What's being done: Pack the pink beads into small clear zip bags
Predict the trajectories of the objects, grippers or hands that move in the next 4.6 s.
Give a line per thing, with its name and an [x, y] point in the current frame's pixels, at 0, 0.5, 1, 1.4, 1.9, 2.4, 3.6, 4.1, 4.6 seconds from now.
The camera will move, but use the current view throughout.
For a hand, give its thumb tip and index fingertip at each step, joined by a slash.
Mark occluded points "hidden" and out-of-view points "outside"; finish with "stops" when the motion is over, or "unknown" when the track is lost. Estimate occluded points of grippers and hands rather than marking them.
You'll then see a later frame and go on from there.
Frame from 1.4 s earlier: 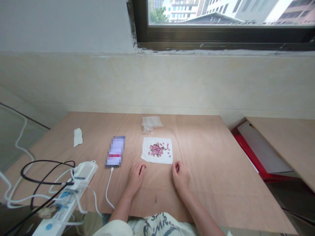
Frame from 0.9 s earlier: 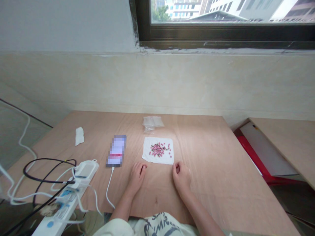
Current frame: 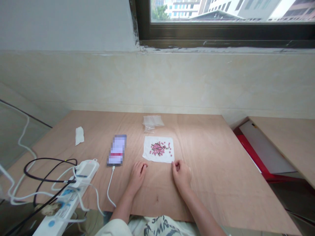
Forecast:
small clear zip bag: hidden hidden [154, 120] [167, 124] [162, 167] [158, 167] [156, 173] stops
left hand: [145, 166]/[148, 168] [146, 166]/[148, 168] [145, 163]/[148, 164] [144, 159]/[146, 157] [157, 168]/[154, 170] [160, 176]/[160, 175] [157, 176]/[155, 178] stops
right hand: [175, 162]/[175, 166] [176, 163]/[176, 168] [162, 126]/[159, 121] [173, 126]/[170, 126] [171, 162]/[174, 161] [157, 168]/[159, 173] [154, 172]/[157, 173] [158, 171]/[158, 170] [156, 173]/[156, 174]

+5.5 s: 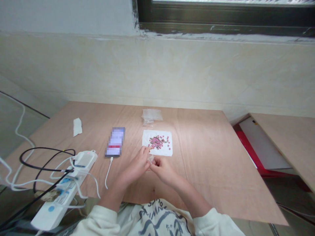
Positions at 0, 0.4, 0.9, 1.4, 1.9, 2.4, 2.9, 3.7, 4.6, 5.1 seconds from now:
small clear zip bag: [151, 161] [155, 163] [153, 154] [154, 152] [153, 152] [154, 151] stops
left hand: [147, 162]/[155, 150] [157, 173]/[159, 155] [157, 162]/[156, 150] [157, 158]/[156, 145] [157, 157]/[155, 145] [158, 156]/[156, 145] [158, 155]/[157, 143] [159, 153]/[158, 142] [159, 152]/[156, 142] [157, 153]/[155, 142]
right hand: [152, 166]/[155, 168] [161, 157]/[163, 160] [170, 148]/[170, 149] [169, 145]/[169, 144] [167, 143]/[167, 143] [166, 145]/[165, 145] [170, 141]/[167, 140] [168, 138]/[168, 139] [167, 141]/[165, 139] [167, 142]/[165, 142]

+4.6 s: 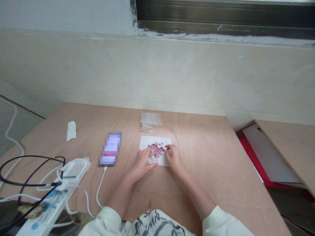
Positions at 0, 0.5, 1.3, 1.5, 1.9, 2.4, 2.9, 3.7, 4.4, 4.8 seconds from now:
small clear zip bag: [152, 159] [151, 159] [133, 157] [138, 159] [151, 161] [155, 166] [158, 162] [159, 155] [158, 159] [158, 161]
left hand: [157, 163]/[154, 151] [155, 163]/[153, 150] [136, 164]/[133, 151] [140, 167]/[138, 154] [156, 166]/[151, 153] [152, 161]/[152, 161] [153, 159]/[153, 161] [157, 152]/[157, 154] [156, 156]/[156, 157] [152, 162]/[153, 163]
right hand: [166, 150]/[164, 148] [166, 151]/[164, 151] [136, 179]/[131, 177] [150, 169]/[147, 169] [154, 164]/[153, 162] [164, 164]/[164, 164] [166, 158]/[164, 160] [165, 150]/[164, 153] [160, 154]/[161, 158] [164, 161]/[165, 164]

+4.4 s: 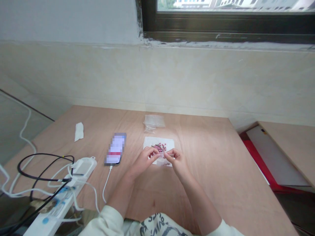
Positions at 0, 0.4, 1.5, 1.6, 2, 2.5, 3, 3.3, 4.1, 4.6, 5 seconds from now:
small clear zip bag: [162, 159] [162, 163] [194, 159] stops
small clear zip bag: hidden hidden [156, 120] [157, 120] [164, 123] [164, 153] [157, 162] [157, 166] [155, 160] [149, 155] [152, 153]
left hand: [160, 155]/[160, 156] [156, 160]/[157, 162] [149, 153]/[152, 156] [148, 150]/[150, 154] [147, 146]/[149, 148] [157, 156]/[155, 159] [159, 174]/[156, 177] [160, 172]/[156, 177] [153, 165]/[158, 153] [154, 162]/[153, 148] [155, 160]/[153, 148]
right hand: [164, 153]/[165, 157] [168, 159]/[169, 162] [163, 125]/[159, 121] [164, 125]/[161, 122] [171, 123]/[169, 123] [173, 153]/[176, 151] [156, 167]/[158, 171] [155, 172]/[156, 176] [162, 162]/[162, 166] [167, 143]/[165, 143] [162, 144]/[161, 145]

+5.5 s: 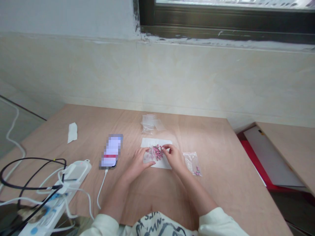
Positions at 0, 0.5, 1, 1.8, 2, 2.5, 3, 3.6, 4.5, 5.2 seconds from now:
right hand: [164, 149]/[162, 148] [164, 152]/[163, 152] [158, 150]/[156, 151] [163, 155]/[162, 154] [164, 157]/[162, 157] [163, 156]/[161, 155] [157, 201]/[156, 205] [157, 155]/[155, 155] [154, 157]/[150, 154] [162, 150]/[161, 151]

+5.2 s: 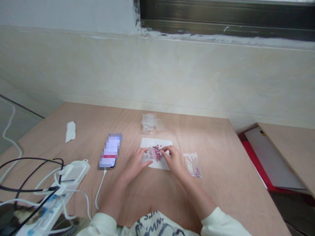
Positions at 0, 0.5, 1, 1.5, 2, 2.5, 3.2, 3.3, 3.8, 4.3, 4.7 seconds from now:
small clear zip bag: [148, 156] [148, 156] [148, 157] [148, 157] [149, 156] [151, 156] [153, 168] [154, 170] [157, 172] [157, 174] [159, 169]
left hand: [151, 161]/[150, 151] [151, 161]/[149, 151] [152, 162]/[150, 152] [151, 162]/[149, 152] [152, 161]/[150, 151] [155, 159]/[151, 150] [148, 163]/[148, 165] [148, 166]/[149, 168] [150, 170]/[151, 170] [155, 167]/[156, 170] [156, 164]/[154, 167]
right hand: [161, 151]/[160, 152] [163, 156]/[162, 156] [164, 157]/[162, 157] [163, 150]/[162, 149] [164, 149]/[162, 150] [156, 154]/[153, 154] [161, 165]/[160, 166] [162, 165]/[162, 168] [164, 165]/[164, 167] [160, 165]/[161, 168] [162, 163]/[164, 166]

